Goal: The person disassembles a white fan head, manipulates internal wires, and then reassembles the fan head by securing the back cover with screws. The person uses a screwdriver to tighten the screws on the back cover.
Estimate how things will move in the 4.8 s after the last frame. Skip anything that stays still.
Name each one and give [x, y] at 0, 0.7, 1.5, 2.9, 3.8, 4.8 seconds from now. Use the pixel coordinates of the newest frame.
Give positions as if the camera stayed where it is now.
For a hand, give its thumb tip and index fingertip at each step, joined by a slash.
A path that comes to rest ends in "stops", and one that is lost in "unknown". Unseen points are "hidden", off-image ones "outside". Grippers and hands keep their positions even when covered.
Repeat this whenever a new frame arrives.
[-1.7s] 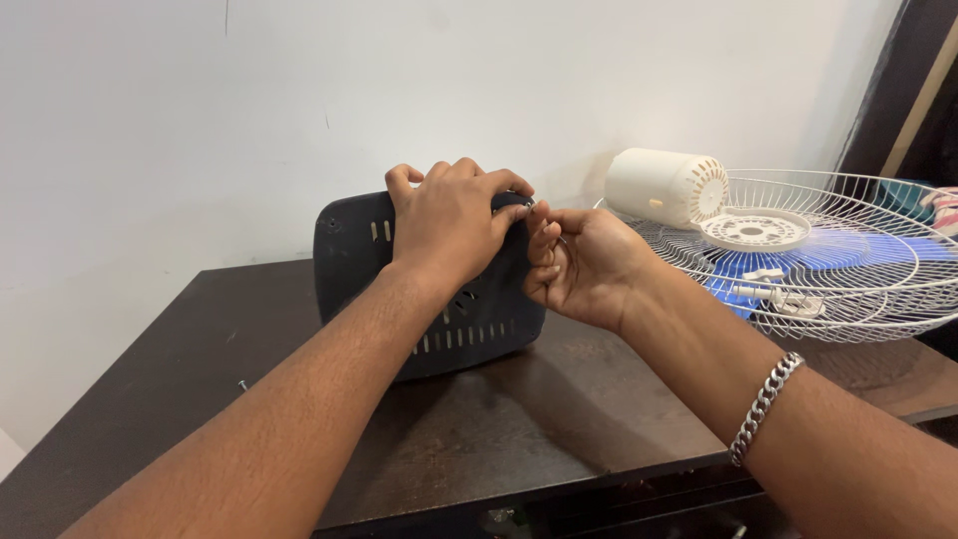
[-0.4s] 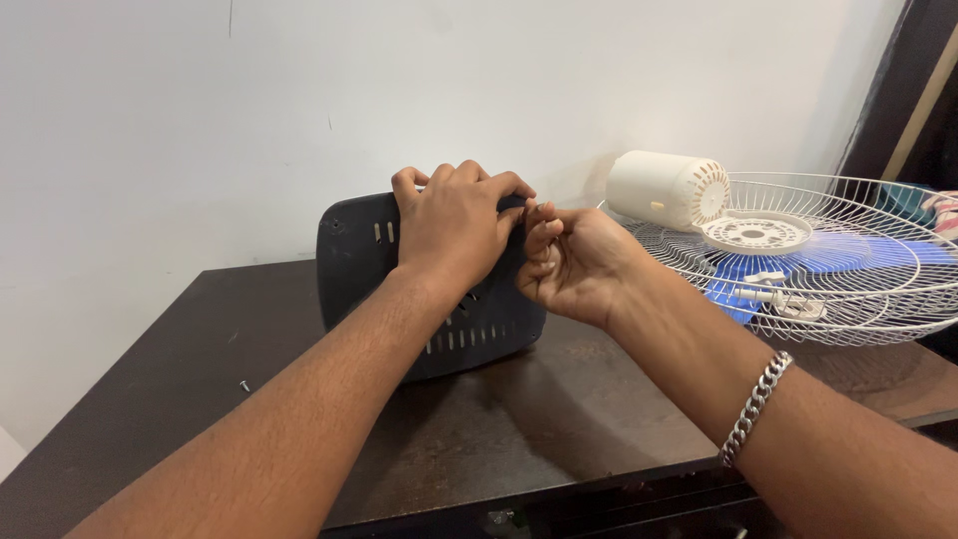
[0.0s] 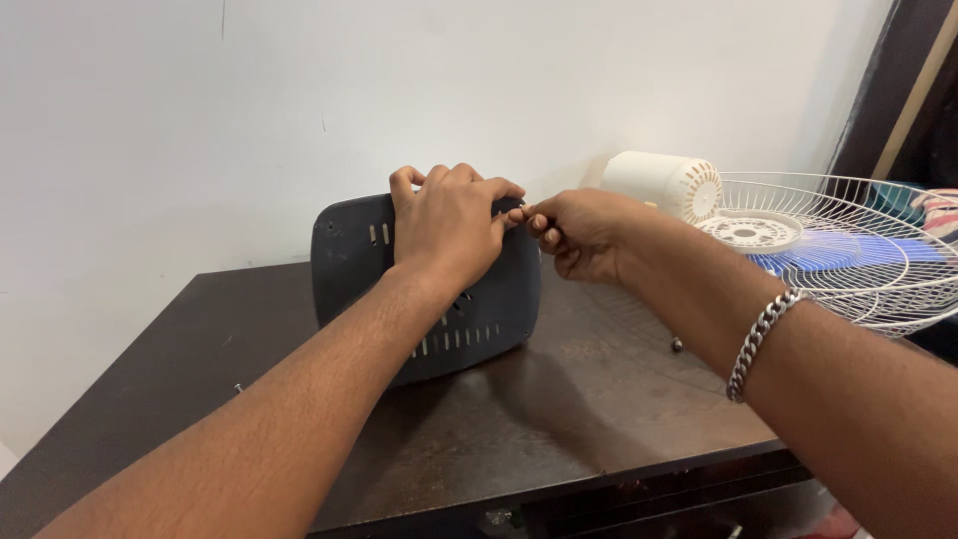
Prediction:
small blue screwdriver: hidden hidden hidden [544, 252] [524, 218] [515, 225]
right hand: [532, 209]/[522, 222] [537, 207]/[535, 229] [522, 207]/[540, 220] [537, 206]/[529, 213] [534, 224]/[526, 244] [524, 221]/[509, 213]

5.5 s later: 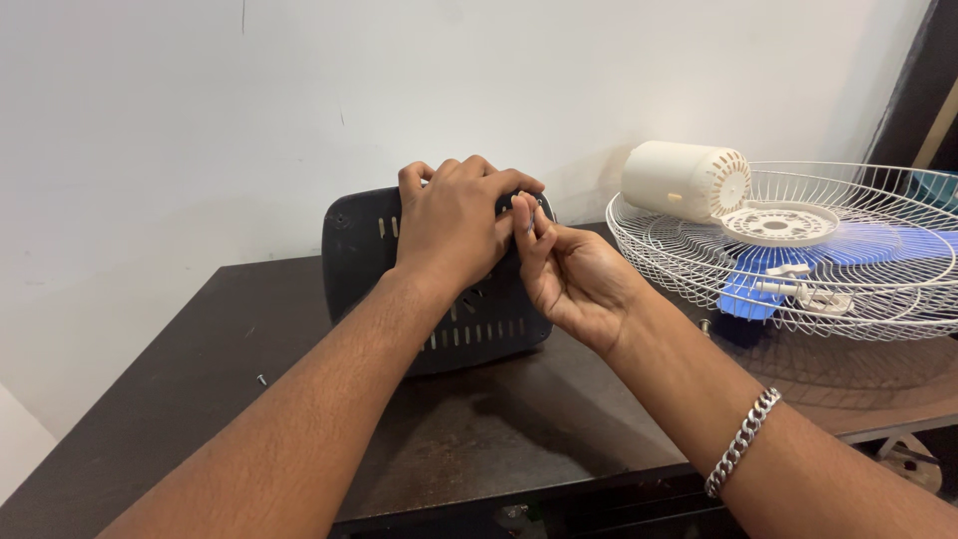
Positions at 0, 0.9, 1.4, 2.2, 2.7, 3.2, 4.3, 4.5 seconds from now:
small blue screwdriver: [531, 219] [530, 218] [550, 217] [536, 230] [527, 239] [525, 234] [524, 229] [530, 221]
left hand: [529, 213]/[533, 195] [528, 212]/[530, 198] [518, 214]/[529, 197] [517, 213]/[522, 191] [513, 213]/[526, 192] [507, 205]/[526, 194] [501, 213]/[527, 190] [497, 215]/[527, 192]
right hand: [539, 215]/[525, 199] [540, 210]/[526, 198] [550, 205]/[541, 200] [573, 208]/[580, 215] [540, 219]/[511, 215] [535, 213]/[508, 210] [536, 211]/[511, 206] [535, 208]/[515, 201]

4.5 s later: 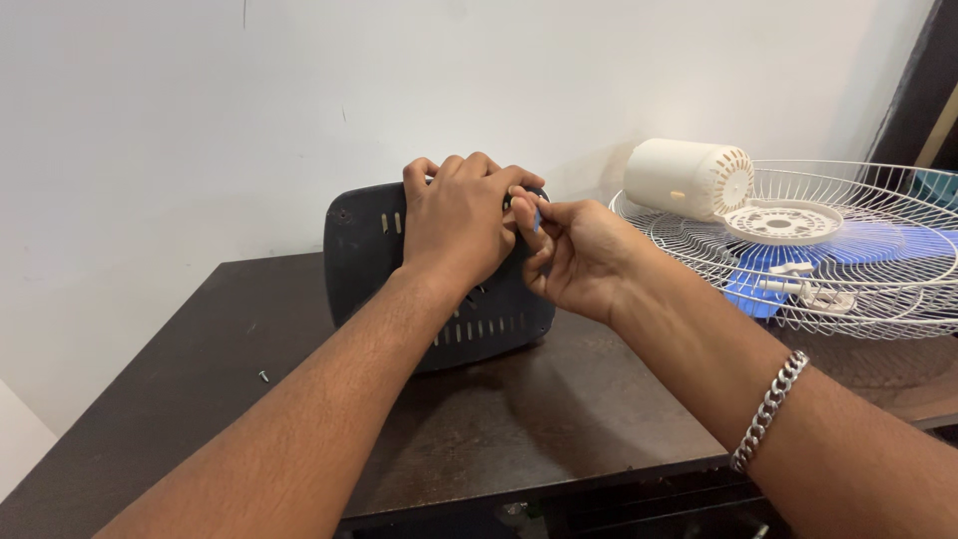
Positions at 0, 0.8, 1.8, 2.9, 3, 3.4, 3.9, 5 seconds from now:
small blue screwdriver: [536, 219] hidden [530, 228] [550, 233] [557, 248] [556, 244] [539, 229] [548, 232]
left hand: [502, 213]/[533, 189] [524, 207]/[526, 187] [514, 206]/[527, 189] [520, 206]/[526, 187] [521, 209]/[527, 188] [523, 211]/[527, 190] [506, 208]/[525, 188] [516, 207]/[524, 190]
right hand: [541, 205]/[521, 198] [578, 220]/[587, 222] [539, 208]/[506, 204] [541, 205]/[521, 223] [557, 208]/[549, 228] [564, 211]/[565, 213] [543, 204]/[514, 202] [539, 204]/[520, 219]

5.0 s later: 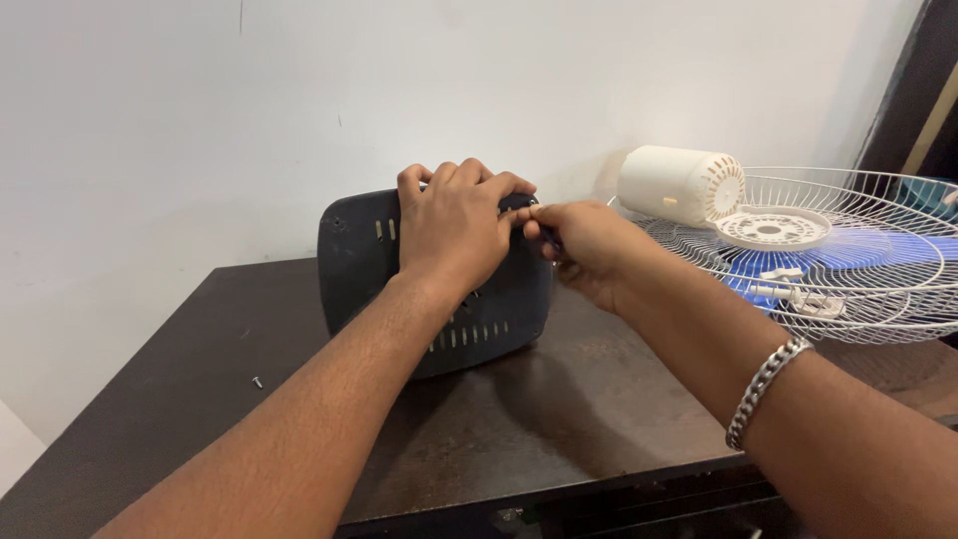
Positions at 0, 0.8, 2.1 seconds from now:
left hand: [516, 212]/[524, 195] [521, 207]/[524, 205] [539, 199]/[522, 199]
right hand: [539, 209]/[520, 224] [584, 212]/[569, 234] [512, 265]/[537, 246]

